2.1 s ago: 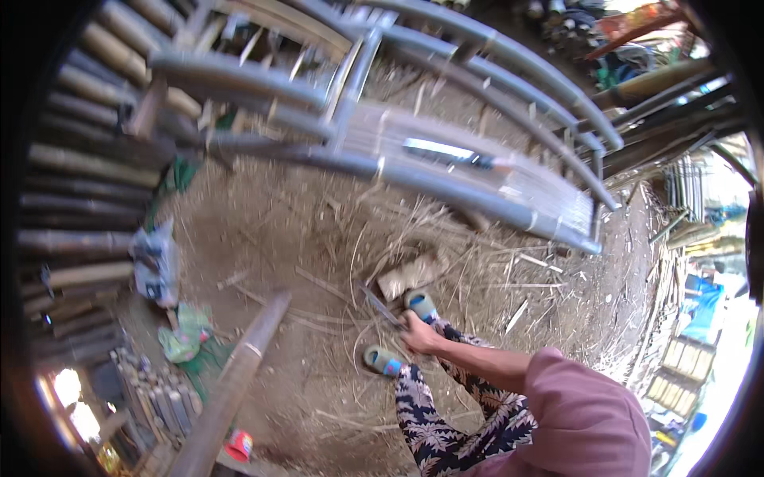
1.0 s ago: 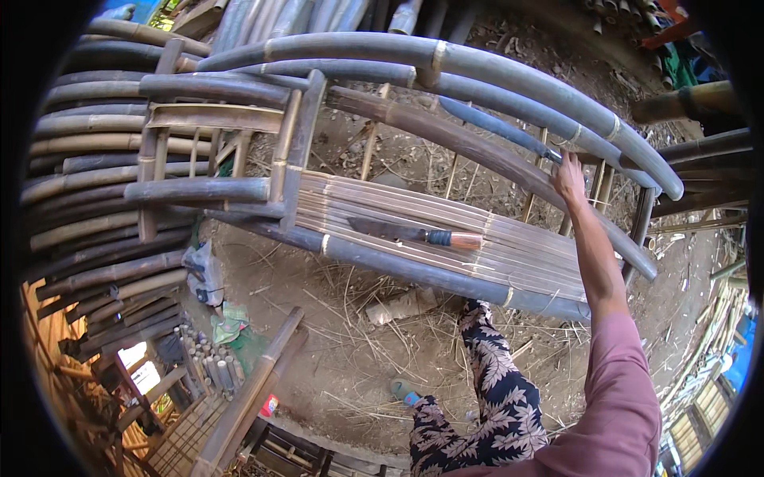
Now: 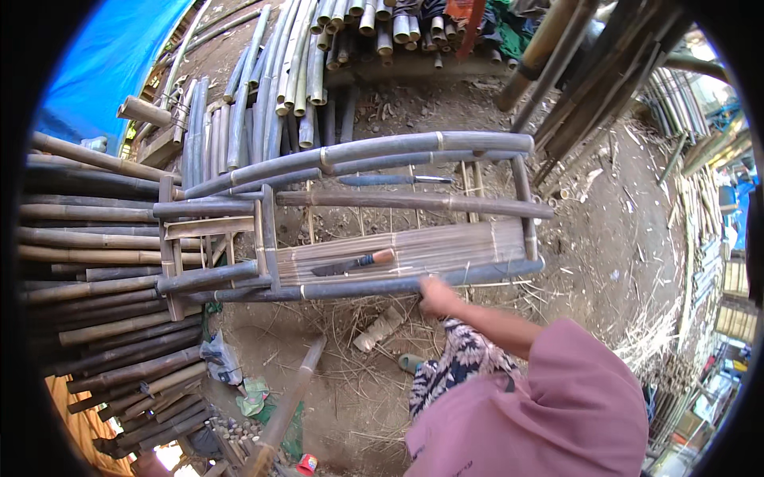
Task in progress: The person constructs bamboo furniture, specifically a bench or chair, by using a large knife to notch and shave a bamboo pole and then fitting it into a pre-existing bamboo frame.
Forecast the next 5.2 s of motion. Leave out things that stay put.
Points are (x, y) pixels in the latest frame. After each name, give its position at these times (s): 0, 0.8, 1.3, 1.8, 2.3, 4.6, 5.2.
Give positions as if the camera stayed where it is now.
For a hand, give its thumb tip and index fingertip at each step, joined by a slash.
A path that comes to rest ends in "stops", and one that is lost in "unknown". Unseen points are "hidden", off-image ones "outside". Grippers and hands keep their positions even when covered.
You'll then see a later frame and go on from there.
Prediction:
split bamboo half-pole: (286, 405) (304, 363) (330, 337) (293, 419) (301, 423) hidden (414, 209)
split bamboo half-pole: (292, 409) (307, 382) (325, 361) (298, 420) (282, 425) (423, 405) (432, 340)
left hand: outside outside (220, 476)/outside outside outside unknown
right hand: (427, 299)/(418, 281) (437, 181)/(433, 169) (430, 181)/(430, 175) (366, 346)/(329, 319) (299, 438)/(273, 420) (445, 426)/(437, 393) (470, 367)/(470, 329)

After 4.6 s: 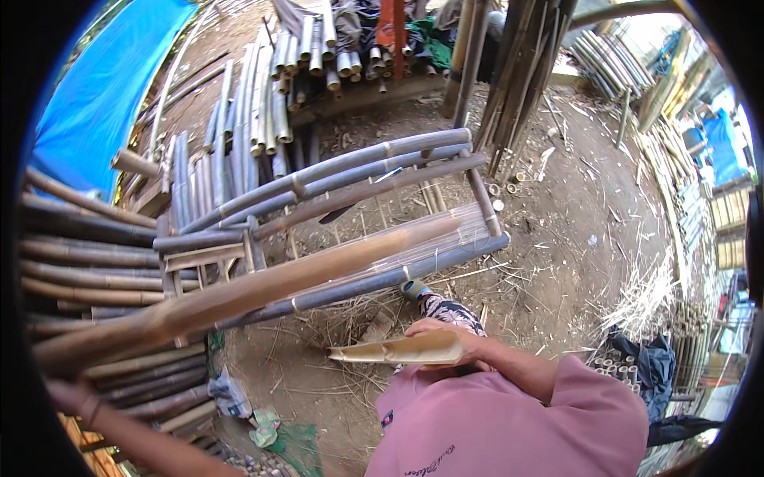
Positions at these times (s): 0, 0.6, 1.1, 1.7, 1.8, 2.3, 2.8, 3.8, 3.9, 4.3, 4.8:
machete with a wooden handle and dark collar: (340, 269) (340, 269) (340, 269) (340, 269) (340, 277) (434, 342) (409, 382) outside outside outside outside
split bamboo half-pole: hidden (377, 211) (400, 305) stops
split bamboo half-pole: (400, 351) (402, 299) (239, 293) (278, 433) (282, 444) outside outside outside (331, 476) (345, 473) (347, 475)
right hand: (426, 370)/(410, 338) (439, 314)/(432, 282) (291, 319)/(263, 285) (374, 257)/(359, 252) (376, 266)/(365, 260) (447, 323)/(445, 318) (436, 371)/(437, 367) outside/(380, 459) outside/(377, 468) outside/(379, 476) outside

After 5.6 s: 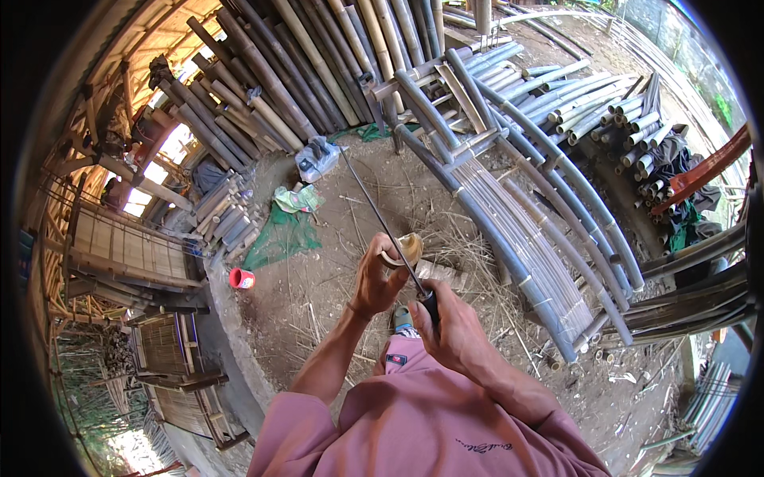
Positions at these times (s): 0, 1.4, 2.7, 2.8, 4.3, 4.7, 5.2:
machete with a wooden handle and dark collar: (395, 243) (393, 244) (396, 242) (396, 243) (424, 216) (438, 201) (414, 206)
split bamboo half-pole: (405, 250) (402, 249) (399, 249) (399, 250) (416, 230) (417, 217) (417, 220)
left hand: (413, 271)/(393, 257) (411, 268)/(390, 257) (399, 270)/(388, 246) (400, 271)/(389, 248) (384, 244)/(392, 223) (418, 224)/(427, 212) (420, 238)/(409, 222)
right hand: (414, 308)/(425, 286) (412, 305)/(425, 285) (413, 306)/(425, 286) (413, 306)/(425, 287) (434, 275)/(443, 271) (444, 245)/(453, 256) (425, 268)/(441, 256)

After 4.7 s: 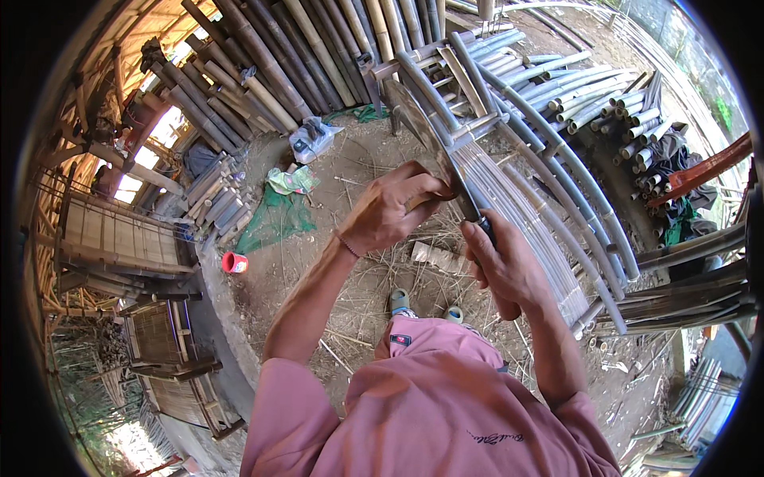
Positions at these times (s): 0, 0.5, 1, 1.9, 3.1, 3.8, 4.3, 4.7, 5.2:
machete with a wooden handle and dark collar: (454, 181) (429, 185) (384, 238) (385, 212) (403, 204) (415, 203) (376, 186) (380, 144) (397, 207)
split bamboo half-pole: (434, 197) (433, 200) (405, 231) (397, 221) (402, 214) (401, 187) (356, 161) (346, 104) (349, 126)
left hand: (436, 204)/(446, 192) (436, 219)/(424, 202) (405, 258)/(397, 235) (404, 235)/(388, 230) (410, 225)/(397, 215) (415, 127)/(406, 112) (297, 78)/(314, 90) (353, 55)/(342, 58) (265, 77)/(257, 72)
right hand: (465, 226)/(470, 239) (445, 250)/(458, 238) (414, 301)/(430, 272) (409, 278)/(423, 257) (420, 263)/(433, 248) (412, 228)/(424, 210) (381, 209)/(388, 208) (380, 160)/(391, 157) (394, 218)/(398, 217)

